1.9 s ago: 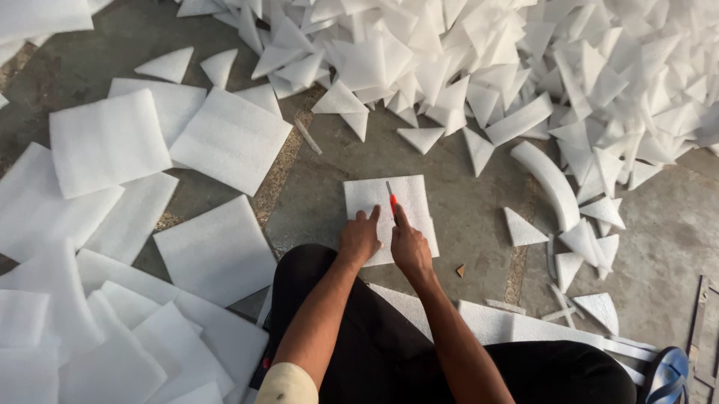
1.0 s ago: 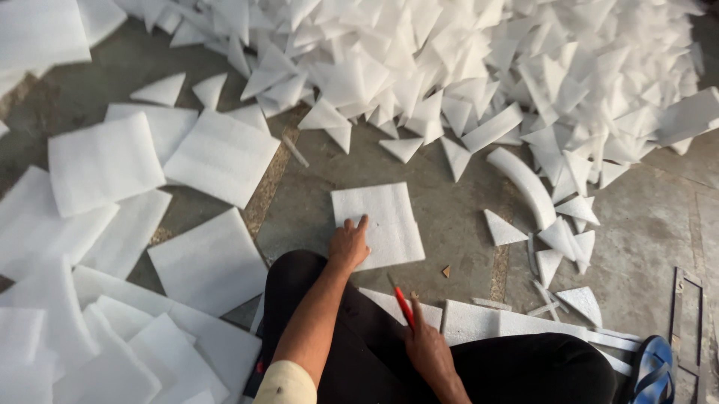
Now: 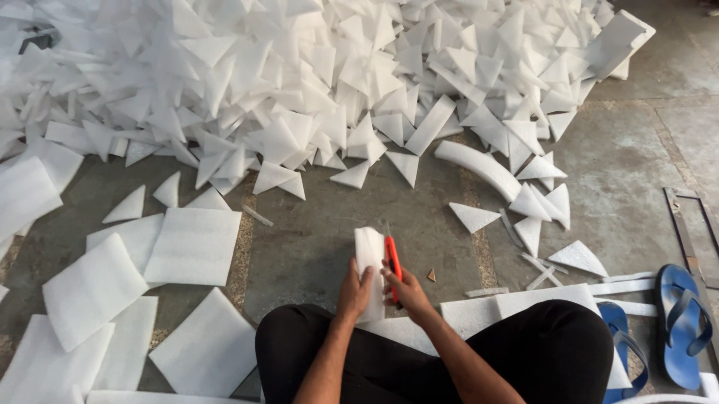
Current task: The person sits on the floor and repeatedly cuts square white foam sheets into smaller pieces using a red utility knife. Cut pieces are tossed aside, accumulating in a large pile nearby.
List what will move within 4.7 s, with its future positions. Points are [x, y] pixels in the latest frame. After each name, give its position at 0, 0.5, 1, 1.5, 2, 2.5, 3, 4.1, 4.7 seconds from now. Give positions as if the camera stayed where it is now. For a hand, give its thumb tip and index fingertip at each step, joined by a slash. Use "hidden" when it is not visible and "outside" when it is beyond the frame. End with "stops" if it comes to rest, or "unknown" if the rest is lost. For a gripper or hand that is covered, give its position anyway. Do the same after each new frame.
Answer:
red utility knife: [392, 256] [397, 262] [388, 292] [393, 287] [427, 255] [409, 257] [422, 259] [400, 271] [395, 264]
white square foam sheet: [370, 273] [371, 272] [380, 272] [390, 297] [385, 284] [397, 327] hidden hidden hidden
white square foam sheet: [204, 346] [204, 346] [204, 346] [204, 346] [204, 346] [204, 346] hidden [214, 329] [230, 284]
right hand: [388, 272]/[385, 266] [383, 281]/[393, 277] [388, 297]/[385, 288] [403, 310]/[400, 296] [418, 271]/[429, 267] [415, 270]/[413, 265] [427, 268]/[425, 263] [389, 289]/[395, 275] [388, 284]/[387, 274]

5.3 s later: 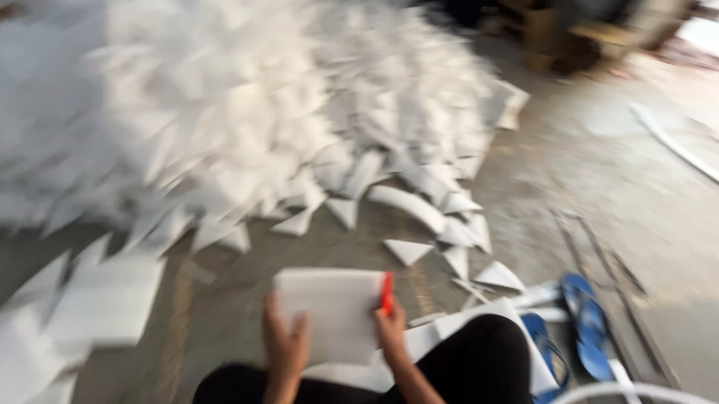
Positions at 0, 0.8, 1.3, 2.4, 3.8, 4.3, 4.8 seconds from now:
red utility knife: [388, 292] [388, 284] [341, 308] [266, 274] [327, 342] [278, 278] [270, 270]
white square foam sheet: [328, 314] [277, 303] [301, 268] [287, 303] [301, 304] [293, 296] [291, 298]
left hand: [306, 318]/[283, 297] [248, 317]/[210, 330] [281, 329]/[280, 294] [288, 336]/[267, 297] [288, 328]/[276, 305] [292, 328]/[270, 296] [293, 330]/[268, 297]
right hand: [378, 312]/[378, 300] [373, 303]/[379, 288] [346, 328]/[350, 303] [278, 296]/[271, 271] [341, 367]/[336, 336] [291, 299]/[285, 275] [283, 286]/[275, 267]

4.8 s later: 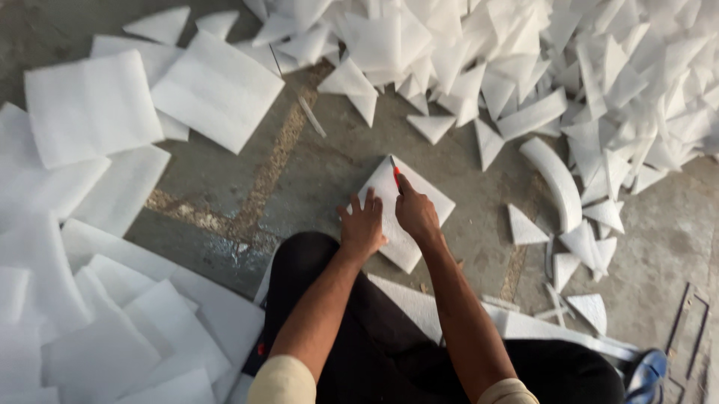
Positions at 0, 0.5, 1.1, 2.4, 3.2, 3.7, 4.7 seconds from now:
red utility knife: [397, 174] [414, 308] [401, 191] [402, 218] [406, 290] [466, 239] [442, 241]
white square foam sheet: [399, 213] [402, 215] [399, 215] [395, 215] [397, 209] [421, 232] [414, 250]
left hand: [385, 243]/[377, 198] [386, 245]/[376, 206] [385, 245]/[382, 199] [385, 241]/[382, 197] [384, 232]/[383, 191] [393, 230]/[381, 199] [414, 232]/[415, 213]
right hand: [402, 199]/[402, 175] [420, 338]/[421, 303] [403, 219]/[408, 193] [405, 247]/[411, 220] [409, 317]/[417, 287] [456, 251]/[463, 242] [423, 257]/[421, 248]

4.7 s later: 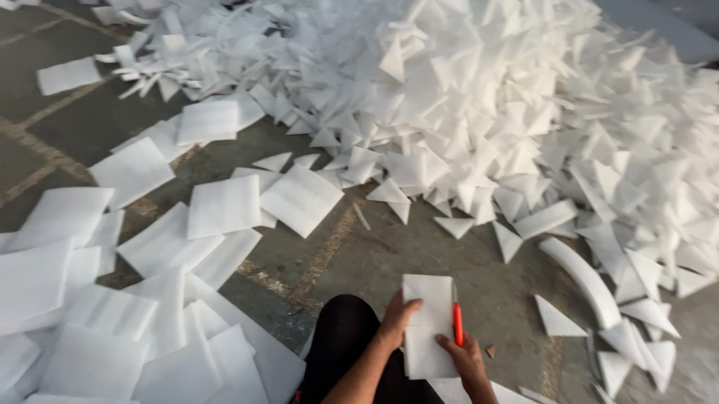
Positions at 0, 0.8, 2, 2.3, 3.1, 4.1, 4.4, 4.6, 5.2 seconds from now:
red utility knife: [457, 322] [457, 335] [511, 318] [494, 315] [467, 323] [486, 327] [468, 324] [431, 315] [405, 247]
white square foam sheet: [429, 327] [439, 371] [446, 270] hidden hidden hidden hidden hidden hidden
white square foam sheet: [157, 303] [157, 303] [157, 303] [157, 303] [147, 315] [418, 275] [411, 279] stops
left hand: [421, 302]/[425, 290] [436, 369]/[440, 346] [446, 259]/[464, 228] [388, 208]/[369, 176] [175, 336]/[156, 328] [378, 270]/[369, 253] [397, 298]/[389, 264] [395, 310]/[395, 271] [398, 312]/[399, 271]
right hand: [439, 336]/[440, 331] [442, 359]/[456, 337] [505, 322]/[490, 328] [486, 318]/[476, 325] [453, 312]/[449, 321] [471, 341]/[476, 331] [457, 341]/[472, 325] [428, 335]/[443, 311] [408, 269]/[409, 244]

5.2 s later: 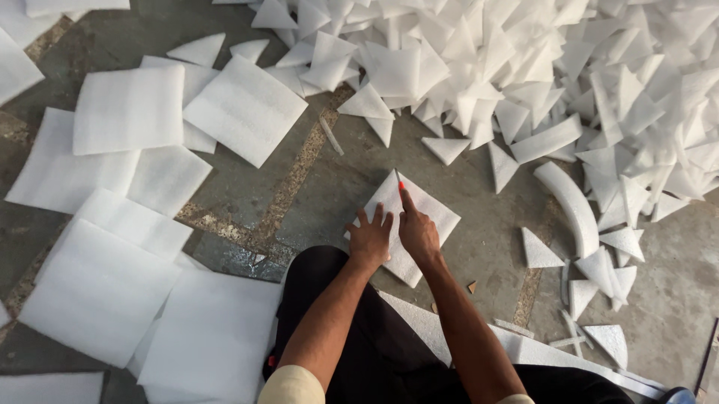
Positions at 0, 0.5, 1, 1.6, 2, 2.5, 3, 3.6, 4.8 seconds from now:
red utility knife: [401, 187] [404, 211] [421, 313] [411, 219] [408, 194] [420, 327] [415, 235] [413, 256] [405, 206]
left hand: [386, 258]/[389, 212] [387, 257]/[390, 213] [391, 252]/[388, 227] [397, 265]/[391, 217] stops
right hand: [402, 215]/[406, 185] [409, 232]/[408, 207] [428, 346]/[429, 309] [414, 246]/[419, 217] [411, 214]/[412, 191] [426, 355]/[425, 318] [416, 260]/[422, 233] [418, 281]/[418, 256] [405, 232]/[411, 205]

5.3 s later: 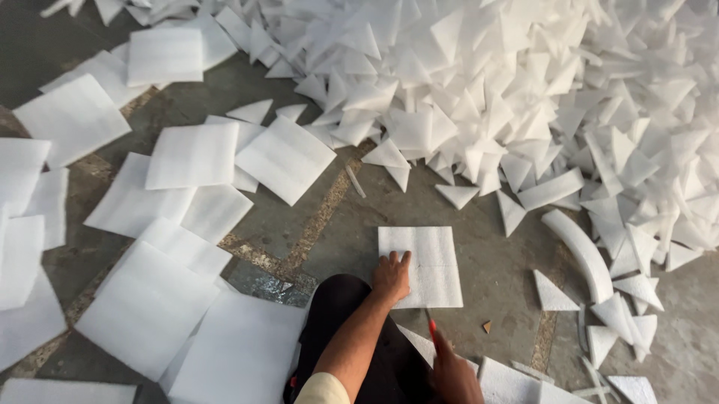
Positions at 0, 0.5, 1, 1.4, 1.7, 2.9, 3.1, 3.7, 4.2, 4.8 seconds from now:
red utility knife: [433, 328] [476, 296] [473, 291] [477, 298] [463, 303] [465, 300] [511, 301] [477, 298] [510, 315] [496, 306]
white square foam sheet: [420, 267] [442, 292] [440, 297] [452, 296] [435, 306] [442, 309] [452, 297] [459, 325] [437, 341] hidden
left hand: [402, 285]/[407, 252] [415, 289]/[410, 263] [453, 288]/[438, 271] [446, 291]/[447, 274] [432, 283]/[430, 267] [439, 307]/[433, 281] [432, 280]/[425, 263] [466, 340]/[461, 286] [443, 351]/[454, 319] [366, 231]/[347, 197]
right hand: [435, 351]/[436, 325] [472, 310]/[479, 300] [463, 301]/[456, 294] [457, 303]/[452, 303] [442, 314]/[442, 312] [455, 317]/[466, 314] [482, 309]/[493, 312] [472, 303]/[472, 305] [516, 308]/[487, 304] [493, 299]/[472, 301]

